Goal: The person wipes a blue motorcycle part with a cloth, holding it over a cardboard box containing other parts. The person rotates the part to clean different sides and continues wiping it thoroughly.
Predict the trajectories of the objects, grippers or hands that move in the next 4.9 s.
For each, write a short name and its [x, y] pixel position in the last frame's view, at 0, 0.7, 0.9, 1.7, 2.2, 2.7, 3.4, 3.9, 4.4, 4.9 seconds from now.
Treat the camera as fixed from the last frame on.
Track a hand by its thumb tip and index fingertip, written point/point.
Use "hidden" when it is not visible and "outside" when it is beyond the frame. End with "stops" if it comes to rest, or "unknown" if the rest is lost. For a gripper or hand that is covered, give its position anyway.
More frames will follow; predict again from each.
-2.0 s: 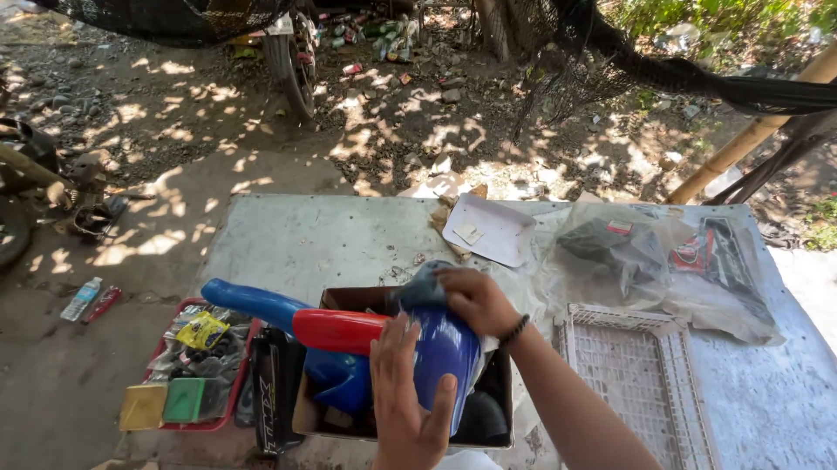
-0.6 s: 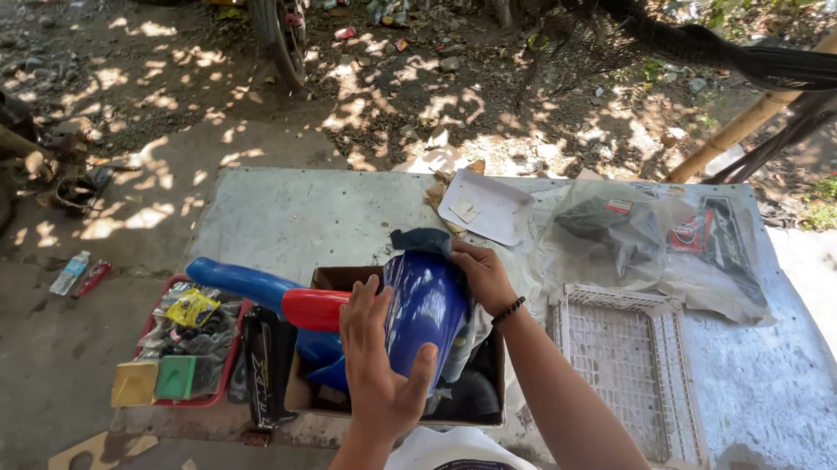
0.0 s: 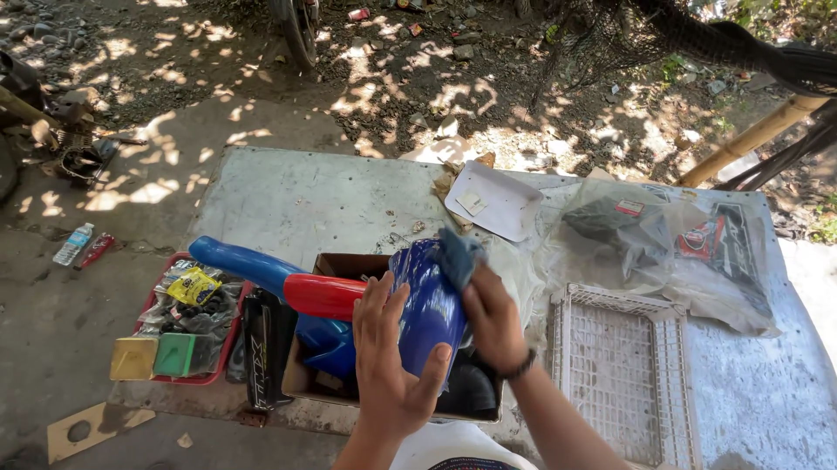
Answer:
glossy dark blue motorcycle fender: [426, 307] [431, 318] [430, 315] [428, 334] [431, 318] [426, 323] [428, 309] stops
gray-blue cloth: [456, 257] [417, 252] [441, 279] [435, 265] [455, 263] [436, 269] [436, 243] [439, 278] [434, 245] [441, 282]
left hand: [447, 346]/[406, 290] [446, 343]/[406, 287] [435, 338]/[397, 284] [451, 342]/[417, 291] [466, 335]/[437, 281] [459, 340]/[430, 290] [441, 327]/[411, 283] [443, 335]/[410, 287] [441, 329]/[408, 283] [443, 336]/[408, 287]
right hand: [466, 293]/[459, 267] [440, 256]/[425, 254] [425, 345]/[402, 329] [448, 305]/[431, 294] [452, 295]/[439, 289] [454, 302]/[439, 293] [461, 265]/[452, 257] [438, 337]/[422, 334] [452, 271]/[437, 249] [453, 317]/[435, 329]

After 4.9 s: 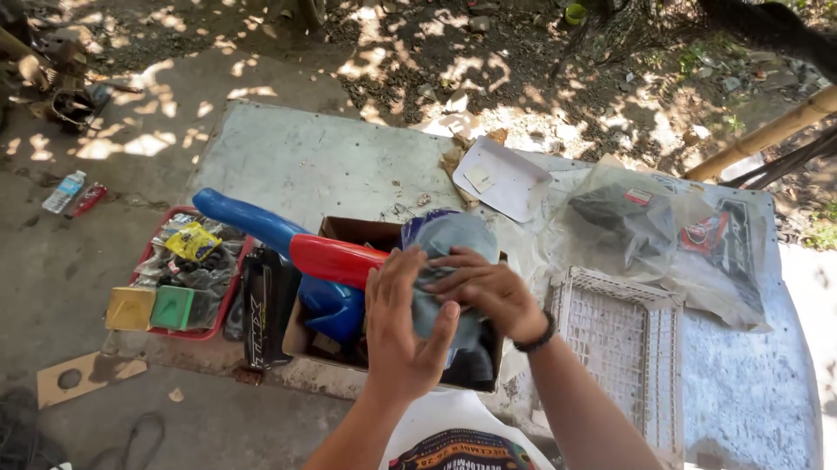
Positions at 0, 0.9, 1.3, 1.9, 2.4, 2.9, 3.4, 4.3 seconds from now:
glossy dark blue motorcycle fender: [438, 285] [437, 289] [441, 293] [442, 305] [443, 296] [445, 304] stops
gray-blue cloth: [452, 256] [452, 248] [453, 246] [450, 246] [454, 256] [449, 235] [447, 241] [439, 236]
left hand: [453, 309]/[422, 257] [450, 306]/[419, 258] [454, 308]/[427, 262] [462, 315]/[433, 265] [456, 308]/[428, 261] [461, 311]/[434, 261] stops
right hand: [462, 291]/[442, 303] [449, 295]/[432, 306] [472, 267]/[450, 284] [456, 259]/[445, 270] [450, 300]/[441, 314] [449, 263]/[456, 280] [458, 257]/[452, 269] [464, 246]/[451, 246]

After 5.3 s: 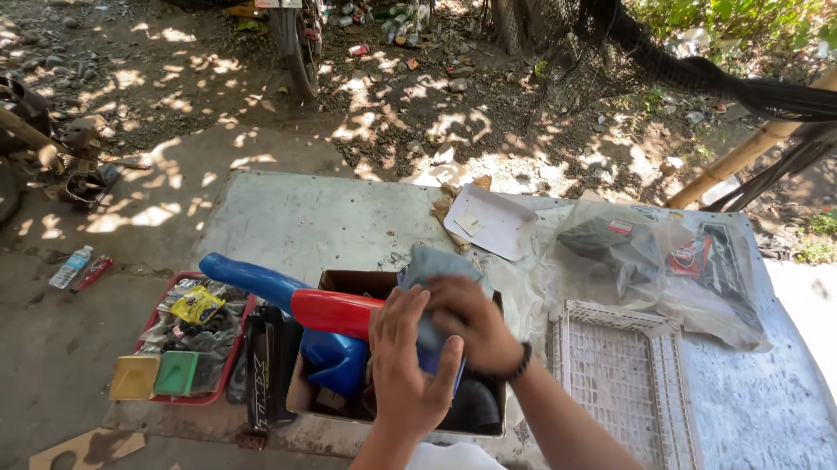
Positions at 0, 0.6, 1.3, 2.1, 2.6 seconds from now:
gray-blue cloth: [438, 274] [435, 275] [436, 280] [431, 275] [450, 288]
right hand: [438, 322]/[425, 307] [446, 311]/[430, 285] [450, 322]/[429, 312] [455, 299]/[439, 288] [444, 349]/[422, 335]

